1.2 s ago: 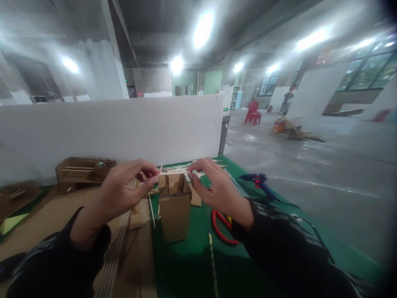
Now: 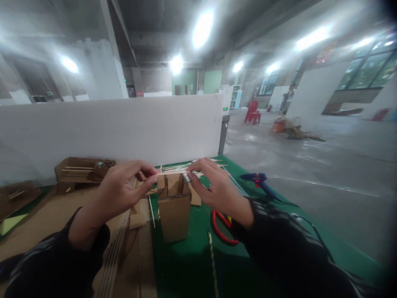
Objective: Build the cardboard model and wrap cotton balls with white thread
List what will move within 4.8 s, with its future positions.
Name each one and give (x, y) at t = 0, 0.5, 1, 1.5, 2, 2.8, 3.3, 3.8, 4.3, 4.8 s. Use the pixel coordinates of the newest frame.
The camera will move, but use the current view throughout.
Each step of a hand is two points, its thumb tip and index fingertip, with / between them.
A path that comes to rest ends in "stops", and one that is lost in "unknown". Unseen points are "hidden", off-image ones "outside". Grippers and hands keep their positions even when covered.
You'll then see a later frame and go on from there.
short wooden stick: (172, 173) (173, 173) (172, 173) (172, 172) (172, 172) (174, 172) (174, 181) (204, 261) (187, 248) (187, 248)
left hand: (157, 177)/(154, 176) (156, 177)/(155, 177) (156, 177)/(154, 177) (155, 176)/(154, 176) (156, 176)/(154, 176) (157, 178)/(156, 176) (152, 179)/(154, 183) (167, 269)/(147, 271) (155, 245)/(143, 264) (156, 247)/(146, 264)
right hand: (192, 174)/(188, 176) (191, 173)/(188, 175) (191, 173)/(188, 177) (192, 173)/(189, 179) (190, 172)/(187, 175) (192, 172)/(190, 176) (193, 184)/(192, 192) (228, 246)/(239, 262) (196, 241)/(194, 242) (195, 237)/(195, 243)

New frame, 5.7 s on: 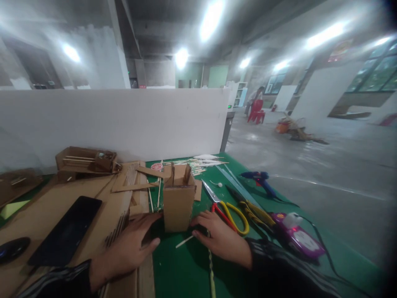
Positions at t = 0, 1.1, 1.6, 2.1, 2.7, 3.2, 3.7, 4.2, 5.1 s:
cardboard model: (179, 201) (190, 206) (188, 208) (180, 221) (173, 218) (174, 217) (177, 219) (173, 218) (173, 218)
left hand: (156, 238)/(162, 216) (158, 253)/(176, 232) (156, 245)/(165, 221) (157, 255)/(166, 221) (148, 246)/(149, 213) (153, 249)/(160, 219) (155, 258)/(164, 224) (153, 262)/(157, 217) (149, 249)/(148, 208)

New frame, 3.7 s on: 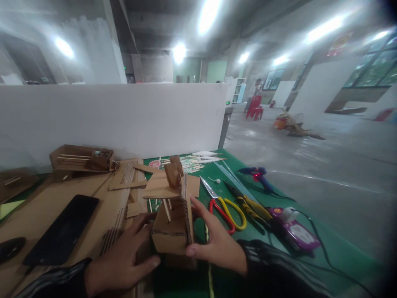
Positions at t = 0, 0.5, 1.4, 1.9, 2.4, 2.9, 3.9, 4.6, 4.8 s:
cardboard model: (172, 215) (167, 215) (165, 215) (168, 214) (174, 217) (172, 215) (169, 216) (169, 216) (163, 218)
left hand: (152, 254)/(162, 220) (151, 258)/(154, 214) (146, 245)/(145, 205) (145, 243)/(150, 214) (150, 246)/(157, 245) (141, 240)/(157, 231) (139, 246)/(154, 242) (140, 260)/(154, 249) (122, 246)/(128, 246)
right hand: (187, 255)/(189, 193) (187, 266)/(185, 199) (187, 263)/(185, 199) (185, 260)/(186, 198) (187, 256)/(189, 197) (187, 258)/(187, 197) (187, 260)/(188, 198) (187, 262)/(188, 199) (186, 264)/(186, 200)

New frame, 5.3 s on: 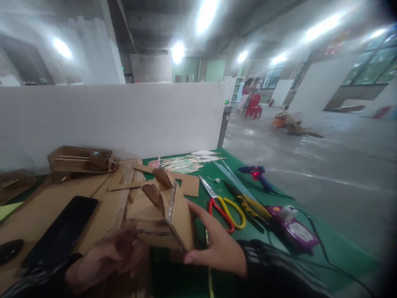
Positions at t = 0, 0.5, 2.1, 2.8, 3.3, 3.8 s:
left hand: (127, 256)/(145, 245) (152, 274)/(167, 250) (137, 279)/(158, 253) (129, 263)/(144, 251) (146, 285)/(167, 252) (110, 262)/(136, 246)

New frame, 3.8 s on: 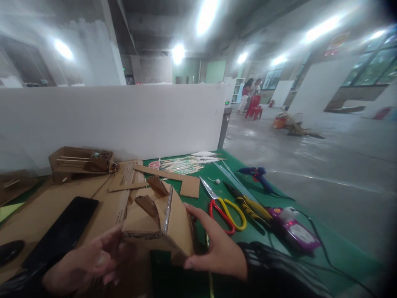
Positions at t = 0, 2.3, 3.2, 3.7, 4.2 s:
cardboard model: (159, 223) (160, 223) (169, 218) (156, 228) (169, 219)

